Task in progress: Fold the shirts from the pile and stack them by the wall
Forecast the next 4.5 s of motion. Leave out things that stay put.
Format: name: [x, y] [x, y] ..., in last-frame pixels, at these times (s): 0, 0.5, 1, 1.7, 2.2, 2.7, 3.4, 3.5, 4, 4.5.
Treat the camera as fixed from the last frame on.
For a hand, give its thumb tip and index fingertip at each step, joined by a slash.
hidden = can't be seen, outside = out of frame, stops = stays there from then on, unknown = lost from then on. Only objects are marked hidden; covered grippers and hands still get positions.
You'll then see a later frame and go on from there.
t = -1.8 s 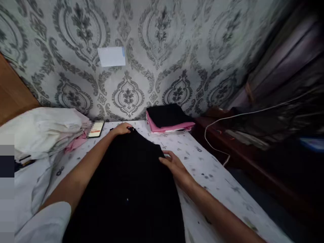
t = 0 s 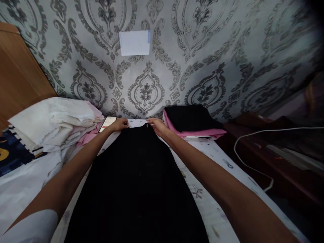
black sleeveless top: [138, 174] [137, 181] [137, 185] [137, 184] [139, 185] [134, 192] [136, 199] [137, 204] [136, 208] [135, 208]
left hand: [128, 127]/[127, 126] [146, 131]/[142, 133] unknown
right hand: [149, 123]/[147, 121] [155, 131]/[154, 128] [155, 128]/[153, 130] [161, 151]/[168, 151] [175, 150]/[179, 152] [182, 160]/[176, 151] outside/[206, 239] outside/[210, 242] outside outside

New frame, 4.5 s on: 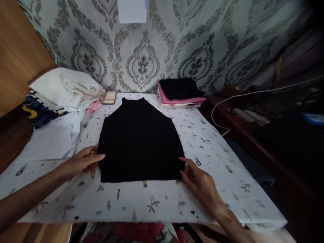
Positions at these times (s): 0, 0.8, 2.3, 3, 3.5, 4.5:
black sleeveless top: [139, 138] [141, 137] [140, 137] [140, 138] [140, 138] [146, 136]
left hand: [107, 155]/[101, 155] [121, 152]/[120, 153] [107, 115]/[112, 114] [101, 120]/[102, 119] [105, 122]/[107, 117] [127, 128]/[128, 124]
right hand: [182, 170]/[178, 158] [147, 139]/[146, 140] [101, 189]/[99, 175] [101, 184]/[101, 175] [109, 177]/[104, 179] [124, 175]/[120, 164]

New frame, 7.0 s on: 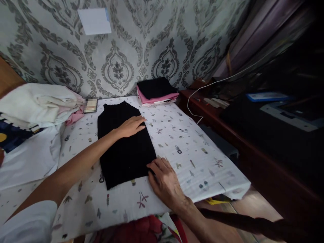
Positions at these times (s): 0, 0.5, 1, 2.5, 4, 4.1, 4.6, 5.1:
black sleeveless top: [124, 140] [123, 137] [122, 139] [127, 142] [128, 147] stops
left hand: [142, 126]/[146, 121] [131, 149]/[132, 151] [109, 176]/[109, 185] [108, 105]/[108, 104] [93, 122]/[94, 120] [96, 123]/[97, 120] [97, 122]/[98, 119] [97, 118]/[98, 118]
right hand: [151, 170]/[146, 168] [150, 169]/[145, 168] [148, 171]/[143, 168] [124, 104]/[124, 102] [124, 124]/[123, 121] [114, 132]/[113, 127] [109, 125]/[107, 124] [107, 118]/[106, 120]

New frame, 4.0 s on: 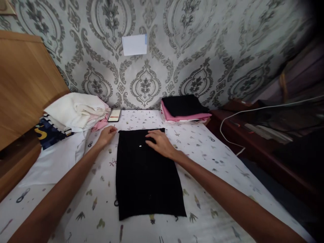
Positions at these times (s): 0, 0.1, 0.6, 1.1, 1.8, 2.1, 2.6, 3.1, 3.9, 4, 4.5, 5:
left hand: [115, 132]/[116, 130] [118, 133]/[119, 130] [119, 132]/[120, 130] [120, 129]/[121, 129] [122, 131]/[122, 131] [122, 131]/[121, 130] [118, 136]/[120, 133] [118, 150]/[120, 149] [117, 132]/[119, 126] [117, 132]/[121, 130] [132, 147]/[133, 144] [140, 149]/[142, 140]
right hand: [147, 140]/[145, 137] [135, 148]/[134, 141] [130, 138]/[128, 136] [129, 130]/[127, 131] [126, 128]/[126, 131] [125, 129]/[123, 131] [125, 130]/[124, 131] [122, 133]/[121, 130] [127, 145]/[125, 134] [127, 149]/[124, 135] [155, 151]/[150, 143] [153, 142]/[149, 140]

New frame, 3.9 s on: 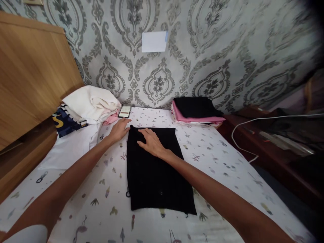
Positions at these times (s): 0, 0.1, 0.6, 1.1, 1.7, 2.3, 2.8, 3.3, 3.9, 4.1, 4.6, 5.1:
left hand: [129, 127]/[132, 122] [130, 128]/[133, 126] [145, 144]/[145, 141] [153, 147]/[155, 138] [161, 123]/[164, 123] [163, 128]/[168, 127] [149, 146]/[151, 142] [147, 142]/[148, 144] [135, 126]/[134, 128] [135, 128]/[136, 127] [128, 132]/[129, 131] [127, 131]/[128, 131]
right hand: [139, 141]/[138, 131] [139, 145]/[137, 131] [166, 150]/[161, 142] [166, 141]/[161, 138] [182, 128]/[178, 125] [175, 131]/[173, 130] [170, 148]/[166, 141] [171, 146]/[167, 144] [167, 137]/[164, 131] [162, 139]/[164, 131] [136, 142]/[136, 138] [137, 140]/[134, 139]

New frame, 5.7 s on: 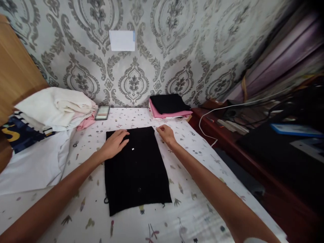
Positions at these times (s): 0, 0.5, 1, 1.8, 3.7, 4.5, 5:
black sleeveless top: [135, 165] [136, 166] [136, 163] [136, 163] [134, 164] [136, 161] [140, 180]
left hand: [129, 139]/[130, 135] [126, 141]/[128, 139] [117, 133]/[119, 128] [127, 144]/[125, 145] [117, 132]/[117, 128] [113, 134]/[111, 132] [104, 191]/[108, 190]
right hand: [157, 128]/[157, 130] [154, 131]/[156, 133] [149, 133]/[146, 124] [150, 133]/[148, 130] unknown

